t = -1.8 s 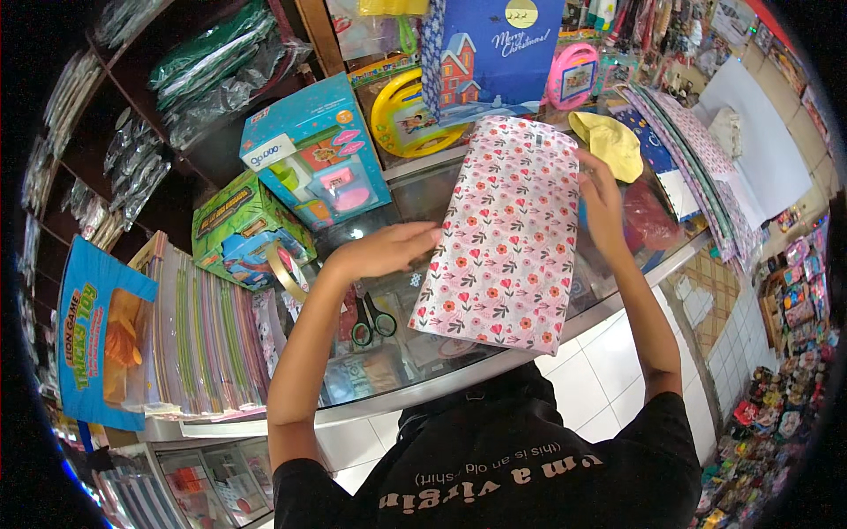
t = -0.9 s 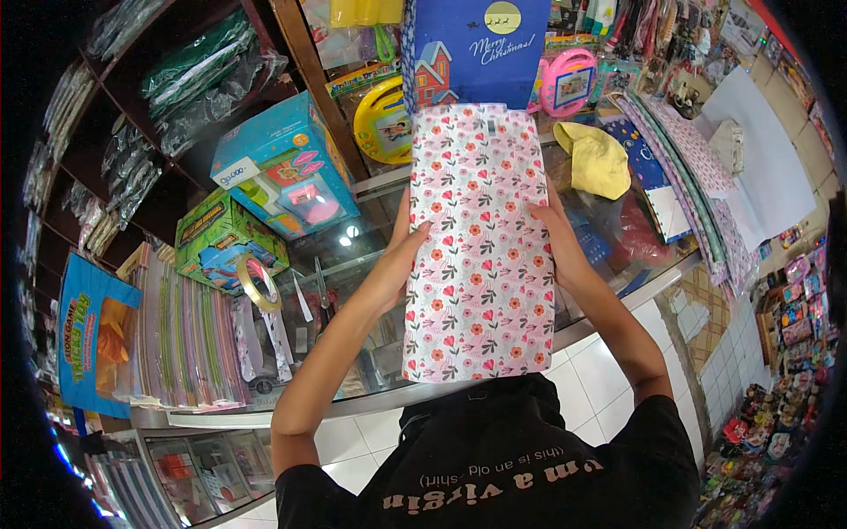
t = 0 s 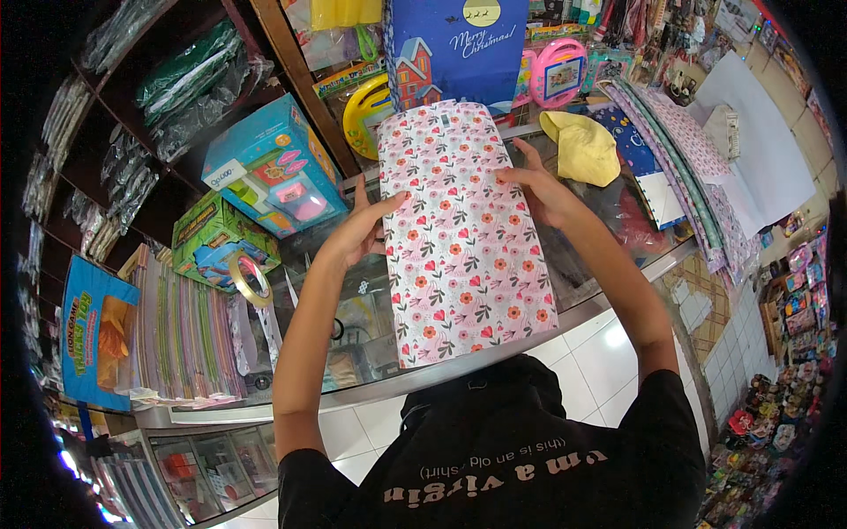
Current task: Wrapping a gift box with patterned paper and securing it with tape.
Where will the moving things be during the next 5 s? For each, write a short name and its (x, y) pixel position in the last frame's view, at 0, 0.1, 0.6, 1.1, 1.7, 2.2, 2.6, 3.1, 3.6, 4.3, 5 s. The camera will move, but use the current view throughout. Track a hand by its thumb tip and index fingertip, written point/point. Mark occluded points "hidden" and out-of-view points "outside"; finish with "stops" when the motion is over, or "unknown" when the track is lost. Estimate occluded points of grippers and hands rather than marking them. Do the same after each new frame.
gift box wrapped in pink floral paper: (461, 231) (457, 238) (429, 255) (467, 237) (466, 243) (471, 236) (489, 237) (488, 237) (488, 234) (444, 242) (493, 215)
left hand: (403, 193)/(364, 184) (401, 199)/(367, 183) (420, 200)/(410, 185) (440, 173)/(427, 164) (443, 188)/(429, 178) (447, 191)/(439, 189) (479, 183)/(468, 188) (480, 181)/(463, 194) (497, 171)/(491, 161) (487, 316)/(473, 242) (462, 272)/(467, 216)
right hand: (499, 174)/(514, 145) (499, 183)/(513, 152) (509, 241)/(523, 221) (527, 272)/(557, 218) (542, 293)/(539, 243) (541, 302)/(533, 258) (540, 311)/(531, 268) (542, 318)/(537, 260) (573, 265)/(567, 246) (468, 162)/(478, 162) (559, 193)/(551, 193)

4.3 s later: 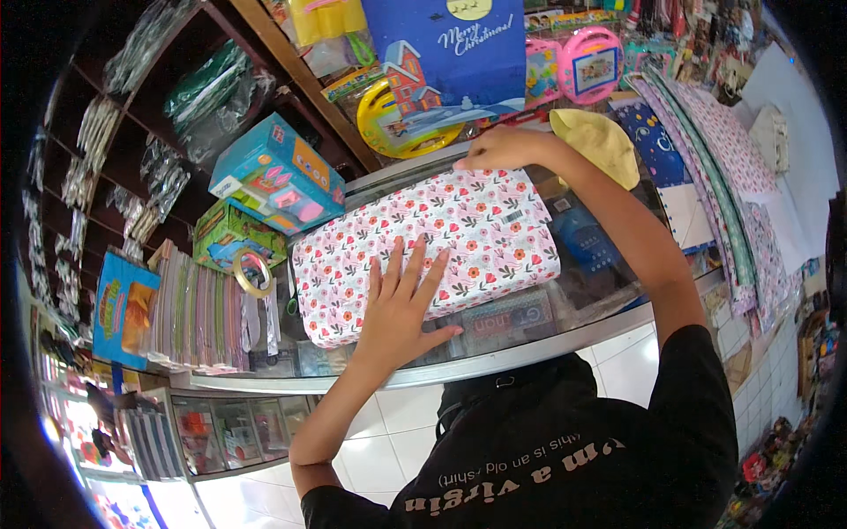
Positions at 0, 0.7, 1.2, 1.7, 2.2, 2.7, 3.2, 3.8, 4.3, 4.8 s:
gift box wrapped in pink floral paper: (423, 251) (477, 226) (489, 213) (440, 129) (431, 124) (419, 129) (436, 147) (439, 145) (438, 139) (436, 113)
left hand: (458, 331)/(444, 255) (435, 284)/(444, 227) (390, 221)/(399, 189) (364, 184)/(363, 159) (320, 190)/(293, 135) (331, 201)/(318, 113) (394, 205)/(375, 153) (377, 237)/(358, 168) (347, 207)/(354, 179) (400, 182)/(364, 121)
right hand: (457, 169)/(479, 166) (558, 204)/(554, 202) (570, 186)/(552, 138) (525, 123)/(546, 32) (527, 156)/(566, 34) (532, 213)/(498, 107) (551, 229)/(508, 161) (552, 211)/(503, 137) (549, 212)/(510, 137) (519, 127)/(515, 23)

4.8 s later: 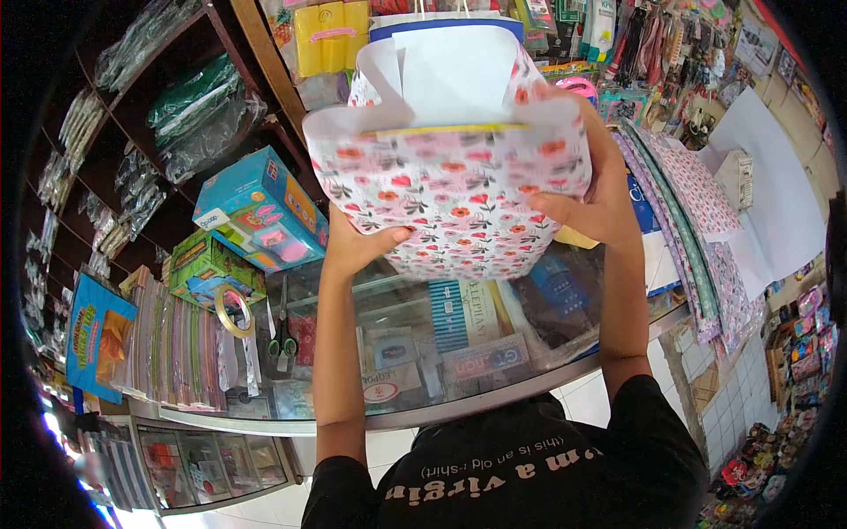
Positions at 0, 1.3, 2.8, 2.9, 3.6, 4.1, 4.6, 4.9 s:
gift box wrapped in pink floral paper: (453, 172) (452, 260) stops
left hand: (407, 233)/(369, 165) (403, 328)/(391, 283) (380, 357)/(405, 339) (379, 358)/(405, 340) (438, 385)/(452, 373) (449, 379)/(453, 363) (442, 362)/(451, 332) (443, 363)/(453, 335)
right hand: (537, 199)/(543, 99) (488, 211)/(494, 191) (507, 364)/(495, 341) (514, 360)/(496, 344) (496, 363)/(474, 347) (491, 361)/(487, 354) stops

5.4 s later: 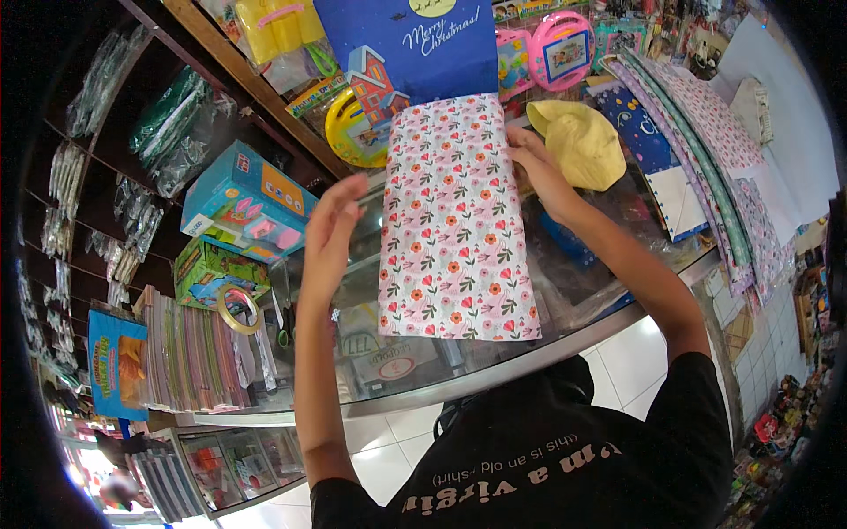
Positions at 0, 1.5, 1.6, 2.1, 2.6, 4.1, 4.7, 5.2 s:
gift box wrapped in pink floral paper: (454, 216) (441, 265) (447, 263) (444, 265) (444, 267) (454, 186) (451, 229) (445, 230)
left hand: (355, 211)/(362, 186) (452, 181)/(443, 183) (453, 172)/(445, 180) (443, 179)/(436, 192) (446, 184)/(448, 194) (393, 115)/(368, 92) (375, 184)/(352, 155) (366, 178)/(347, 158)
right hand: (508, 153)/(500, 133) (514, 364)/(514, 303) (520, 364)/(525, 299) (483, 369)/(501, 282) (491, 361)/(490, 297) (530, 140)/(538, 106) (497, 147)/(487, 127) (478, 98)/(455, 120)

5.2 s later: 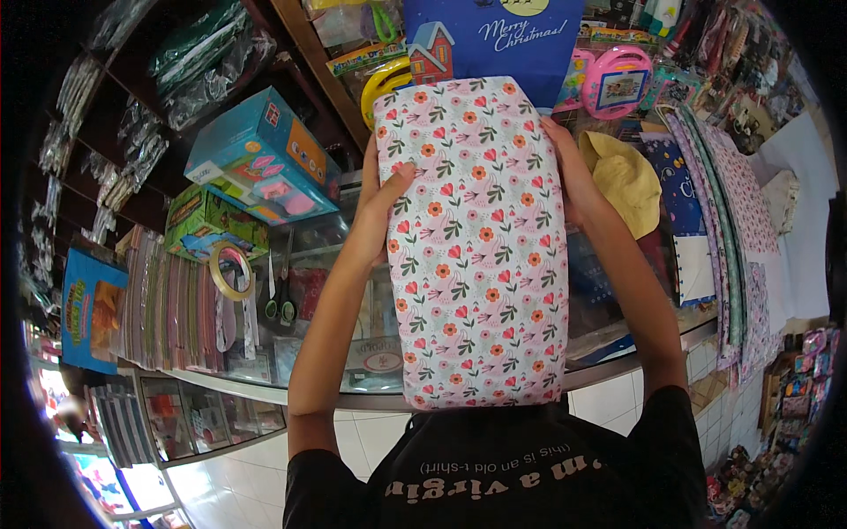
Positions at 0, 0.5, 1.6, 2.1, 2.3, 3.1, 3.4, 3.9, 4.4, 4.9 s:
gift box wrapped in pink floral paper: (476, 241) (472, 163) (506, 214) (501, 218) (502, 218) (483, 199) (471, 214) (466, 235) (464, 205) (468, 182)
left hand: (411, 166)/(389, 135) (368, 210)/(299, 117) (434, 262)/(436, 188) (423, 256)/(436, 205) (420, 261)/(417, 209) (366, 173)/(317, 82) (342, 163)/(352, 95) (405, 291)/(397, 232) (357, 159)/(362, 121) (387, 227)/(357, 152)
right hand: (548, 117)/(513, 128) (616, 181)/(606, 34) (610, 279)/(581, 215) (606, 277)/(575, 219) (605, 275)/(575, 216) (600, 274)/(605, 75) (602, 268)/(588, 136) (602, 273)/(585, 211) (590, 265)/(595, 144) (620, 223)/(616, 171)

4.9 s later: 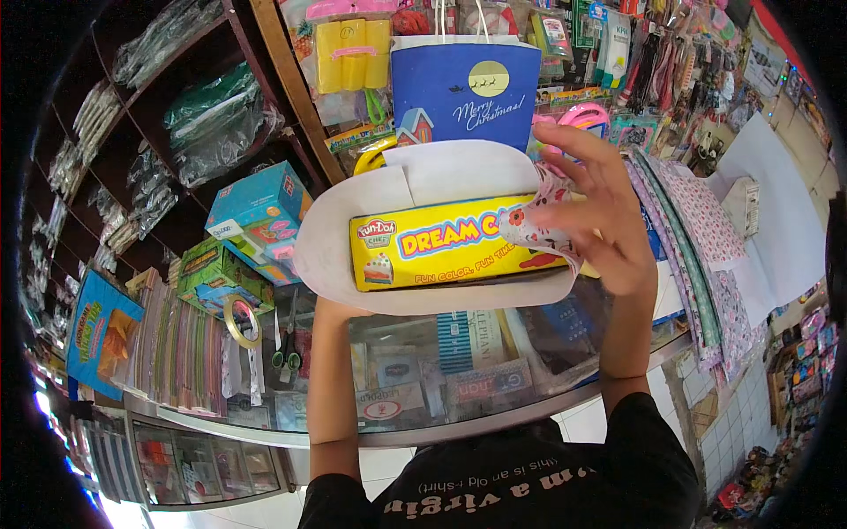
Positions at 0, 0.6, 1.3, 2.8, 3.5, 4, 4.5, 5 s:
gift box wrapped in pink floral paper: (446, 238) (454, 239) (455, 240) (468, 235) (455, 240) (444, 242) (443, 225) (457, 226)
left hand: (384, 281)/(357, 221) (395, 298)/(366, 231) unknown
right hand: (553, 249)/(535, 212) (597, 185)/(595, 178) (612, 267)/(594, 266) (660, 279)/(661, 203) (546, 311)/(584, 220) (549, 307)/(528, 265) (540, 295)/(521, 237) (546, 298)/(517, 242)

